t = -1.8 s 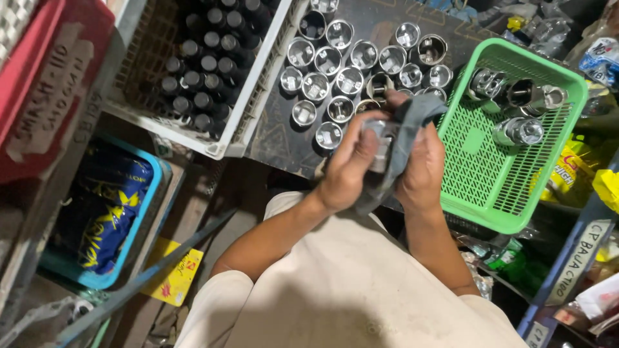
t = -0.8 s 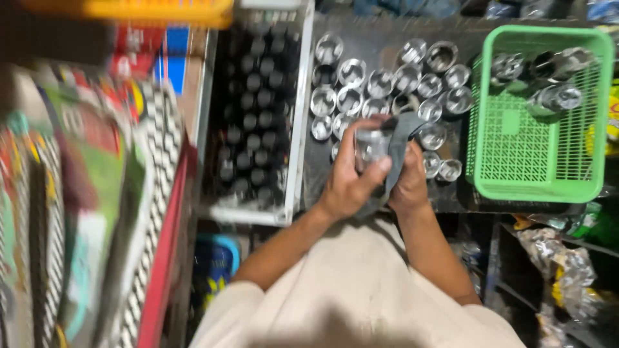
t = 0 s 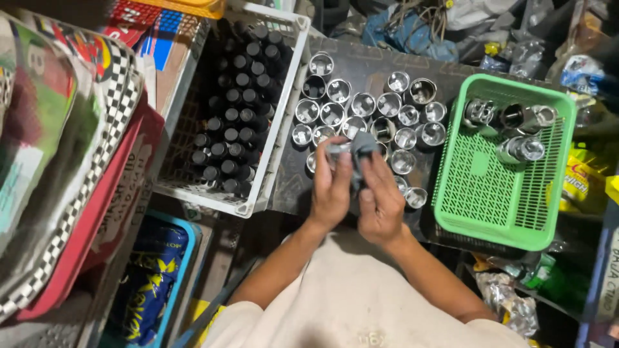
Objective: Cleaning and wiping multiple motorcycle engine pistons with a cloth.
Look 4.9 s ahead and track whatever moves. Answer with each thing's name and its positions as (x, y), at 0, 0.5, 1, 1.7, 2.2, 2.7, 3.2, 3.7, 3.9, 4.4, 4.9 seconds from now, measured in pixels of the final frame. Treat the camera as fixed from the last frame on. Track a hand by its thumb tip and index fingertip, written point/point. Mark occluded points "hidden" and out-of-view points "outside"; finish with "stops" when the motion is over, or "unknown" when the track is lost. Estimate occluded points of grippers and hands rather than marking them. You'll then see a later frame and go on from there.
silver engine piston: (343, 158) (355, 165) (320, 146) (362, 153) (381, 169) (351, 151) (348, 145) (369, 143) (382, 154) (361, 154) (340, 153)
grey-blue cloth: (363, 155) (376, 143) (349, 155) (391, 158) (398, 140) (378, 145) (373, 135) (387, 158) (408, 145) (393, 166) (372, 152)
left hand: (355, 153)/(354, 137) (371, 162)/(365, 147) (338, 144)/(334, 129) (383, 149)/(379, 137) (398, 168)/(384, 152) (369, 144)/(362, 131) (373, 144)/(370, 128) (375, 142)/(376, 124) (373, 152)/(385, 125) (367, 182)/(365, 122) (341, 174)/(352, 126)
right hand: (361, 189)/(356, 158) (362, 189)/(371, 145) (314, 213)/(335, 164) (346, 224)/(375, 166) (393, 207)/(405, 149) (351, 226)/(364, 166) (332, 222)/(353, 163) (392, 203)/(393, 169) (396, 168)/(409, 140) (387, 190)/(369, 188) (354, 165)/(357, 134)

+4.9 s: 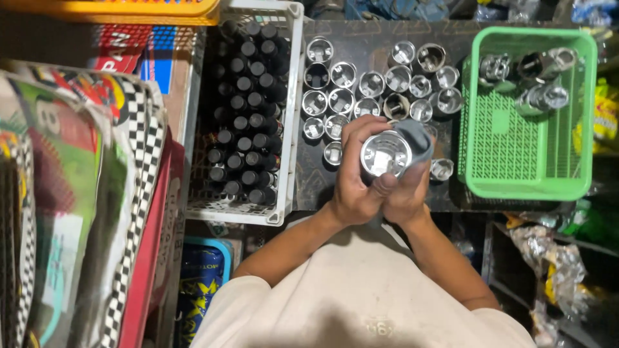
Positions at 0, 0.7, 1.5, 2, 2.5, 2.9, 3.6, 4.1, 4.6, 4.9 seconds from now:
silver engine piston: (385, 157) (454, 161) (418, 155) (366, 149) (363, 167) (435, 173) (430, 183) (384, 168) (402, 167) (432, 170)
grey-blue cloth: (415, 145) (468, 142) (432, 172) (382, 165) (376, 178) (459, 172) (453, 180) (404, 171) (421, 172) (455, 180)
left hand: (395, 182)/(389, 123) (490, 181)/(469, 129) (401, 158)/(404, 140) (366, 149)/(365, 131) (360, 158)/(371, 144) (462, 179)/(442, 149) (449, 194)/(423, 163) (396, 179)/(381, 151) (415, 181)/(402, 147) (453, 188)/(430, 145)
right hand: (401, 165)/(391, 127) (489, 158)/(456, 144) (422, 188)/(432, 132) (376, 172)/(390, 142) (386, 176)/(376, 167) (447, 175)/(450, 164) (442, 188)/(445, 177) (389, 173)/(394, 161) (405, 169)/(410, 167) (438, 182)/(439, 180)

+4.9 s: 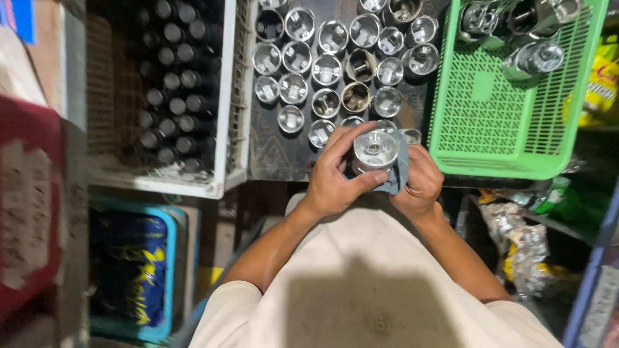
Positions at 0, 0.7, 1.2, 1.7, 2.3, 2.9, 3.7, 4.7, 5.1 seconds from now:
silver engine piston: (374, 154) (360, 154) (358, 154) (380, 167) (331, 150) (385, 164) (364, 177) (372, 159) (362, 178)
grey-blue cloth: (399, 167) (379, 161) (372, 167) (398, 180) (358, 183) (405, 195) (402, 177) (406, 182) (401, 189)
left hand: (393, 178)/(375, 123) (376, 170)/(360, 130) (361, 161)/(361, 132) (395, 180)/(388, 145) (350, 176)/(333, 119) (394, 198)/(381, 138) (369, 217)/(354, 152) (397, 190)/(377, 127) (380, 218)/(378, 146)
right hand: (378, 170)/(385, 164) (366, 161)/(376, 139) (368, 157)/(382, 139) (389, 174)/(403, 149) (348, 169)/(354, 139) (370, 173)/(397, 128) (429, 177)/(383, 150) (375, 176)/(386, 135) (380, 157)/(390, 120)

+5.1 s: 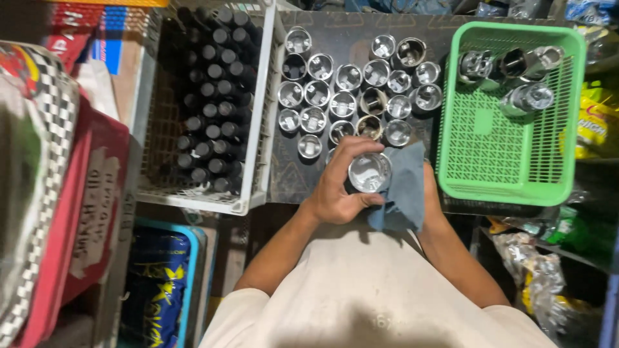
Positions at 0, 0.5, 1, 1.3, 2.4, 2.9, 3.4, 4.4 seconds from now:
silver engine piston: (369, 172) (336, 171) (367, 180) (372, 167) (362, 176) (382, 184) (341, 174) (377, 167)
grey-blue cloth: (404, 189) (385, 184) (413, 195) (433, 167) (392, 200) (411, 194) (357, 215) (409, 182)
left hand: (386, 206)/(381, 146) (352, 200)/(347, 144) (383, 211)/(378, 152) (397, 190)/(381, 141) (384, 209)/(370, 144) (402, 216)/(391, 154) (359, 209)/(346, 144) (403, 196)/(379, 139)
right hand: (384, 159)/(391, 131) (405, 164)/(409, 147) (444, 141)/(448, 124) (476, 143)/(479, 127) (400, 170)/(393, 162) (404, 170)/(390, 168) (378, 170)/(350, 169) (438, 168)/(415, 151)

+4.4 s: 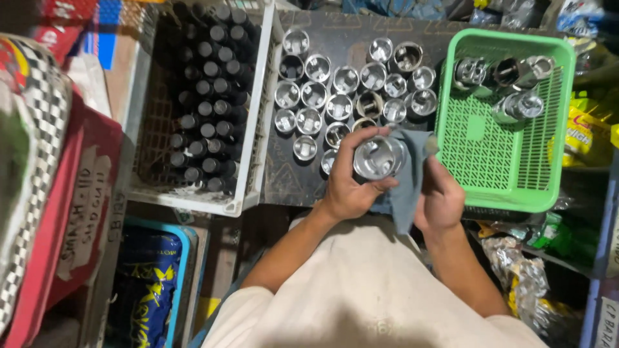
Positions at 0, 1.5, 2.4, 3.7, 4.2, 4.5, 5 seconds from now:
silver engine piston: (377, 159) (354, 130) (320, 138) (320, 152) (331, 154) (370, 162) (327, 144)
grey-blue cloth: (408, 176) (368, 146) (325, 167) (338, 148) (350, 147) (384, 141) (349, 136)
left hand: (404, 187)/(379, 129) (336, 120)/(362, 112) (302, 124)/(323, 118) (338, 177)/(317, 126) (355, 173)/(329, 126) (389, 187)/(365, 133) (351, 160)/(335, 114)
right hand: (438, 162)/(415, 144) (382, 157)/(372, 139) (317, 180)/(319, 156) (346, 182)/(325, 141) (358, 181)/(343, 138) (398, 169)/(372, 133) (357, 175)/(344, 131)

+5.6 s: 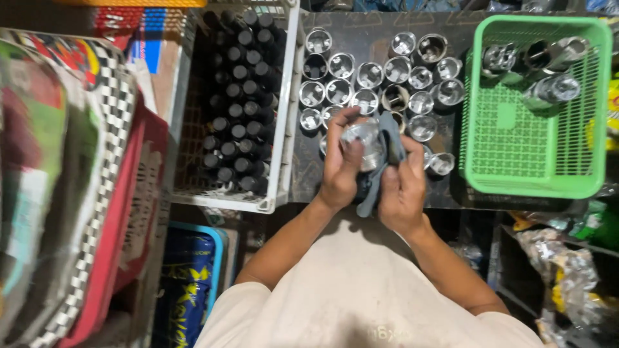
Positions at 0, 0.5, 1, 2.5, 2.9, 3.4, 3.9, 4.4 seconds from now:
silver engine piston: (363, 146) (438, 140) (399, 146) (449, 141) (460, 146) (393, 139) (371, 134) (423, 135)
grey-blue cloth: (385, 155) (480, 149) (427, 138) (448, 186) (455, 189) (397, 168) (383, 174) (457, 148)
left hand: (357, 145)/(359, 107) (471, 166)/(433, 119) (406, 134)/(412, 118) (457, 126)/(466, 115) (454, 131)/(464, 126) (392, 120)/(403, 121) (369, 118)/(380, 118) (405, 114)/(422, 107)
right hand: (389, 170)/(378, 147) (501, 147)/(485, 147) (418, 156)/(404, 150) (438, 182)/(436, 187) (448, 189)/(445, 190) (392, 180)/(399, 184) (384, 188)/(395, 194) (467, 139)/(462, 141)

